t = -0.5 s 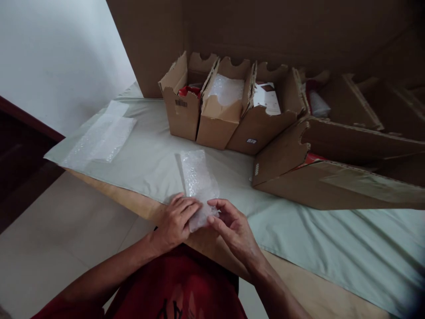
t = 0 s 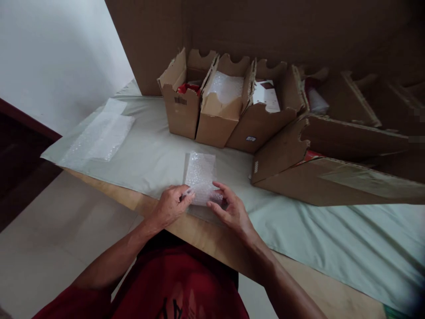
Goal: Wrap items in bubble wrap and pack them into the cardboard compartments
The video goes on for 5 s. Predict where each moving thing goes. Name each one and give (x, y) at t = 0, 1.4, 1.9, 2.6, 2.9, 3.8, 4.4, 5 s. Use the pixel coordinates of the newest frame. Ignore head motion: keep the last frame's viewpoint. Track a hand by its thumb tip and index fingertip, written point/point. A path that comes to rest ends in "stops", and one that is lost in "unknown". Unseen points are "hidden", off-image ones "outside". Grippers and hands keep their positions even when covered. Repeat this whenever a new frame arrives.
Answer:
clear bubble wrap sheet: (201, 180) (197, 176) (204, 176) (201, 181) (199, 187) (244, 218) (269, 230) outside
cardboard bin with red packets: (340, 170) (340, 170) (340, 170) (340, 170) (340, 170) (340, 170) (340, 170) (345, 178)
left hand: (193, 193)/(186, 202) (188, 203)/(198, 196) (191, 183)/(194, 179) (193, 179)/(193, 171) (196, 197)/(194, 183) (236, 222)/(237, 218) (285, 181)/(304, 157) (317, 177)/(329, 178)
right hand: (209, 202)/(210, 185) (207, 201)/(197, 199) (203, 197)/(198, 188) (209, 189)/(204, 183) (207, 192)/(202, 188) (245, 226)/(240, 199) (284, 234)/(274, 228) outside

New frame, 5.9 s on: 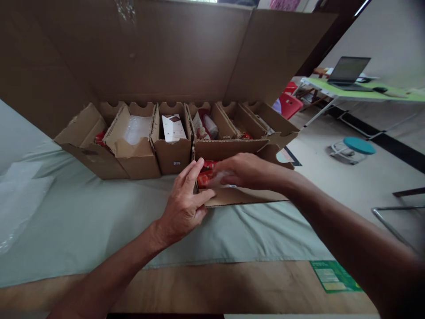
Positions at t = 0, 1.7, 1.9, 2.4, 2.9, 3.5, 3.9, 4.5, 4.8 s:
cardboard bin with red packets: (242, 177) (207, 200) (141, 203) (165, 201) (187, 199) (10, 238) outside outside (21, 173)

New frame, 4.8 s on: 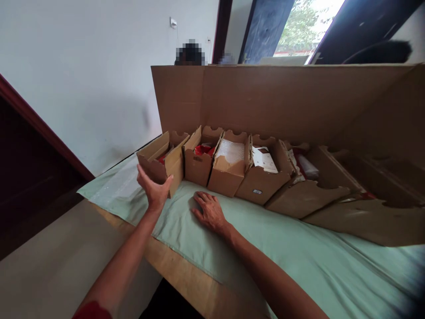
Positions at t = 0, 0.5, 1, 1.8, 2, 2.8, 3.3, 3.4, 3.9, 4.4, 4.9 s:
cardboard bin with red packets: (163, 162) (172, 155) (175, 147) (172, 147) stops
left hand: (171, 176)/(138, 164) (178, 174)/(155, 156) (182, 166)/(160, 151) (181, 165)/(158, 151) (188, 171)/(171, 155) (204, 164)/(199, 163) (227, 171)/(232, 157) (244, 176)/(250, 164) (294, 190)/(310, 178) (297, 196)/(308, 188) (247, 238)/(251, 223)
right hand: (193, 210)/(193, 198) (193, 210)/(193, 198) (193, 210)/(193, 198) (192, 211)/(192, 199) (195, 207)/(195, 200) (227, 194)/(233, 184) (273, 221)/(267, 214) (297, 227)/(291, 221) (317, 226)/(313, 218) (332, 239)/(327, 227) (410, 246)/outside

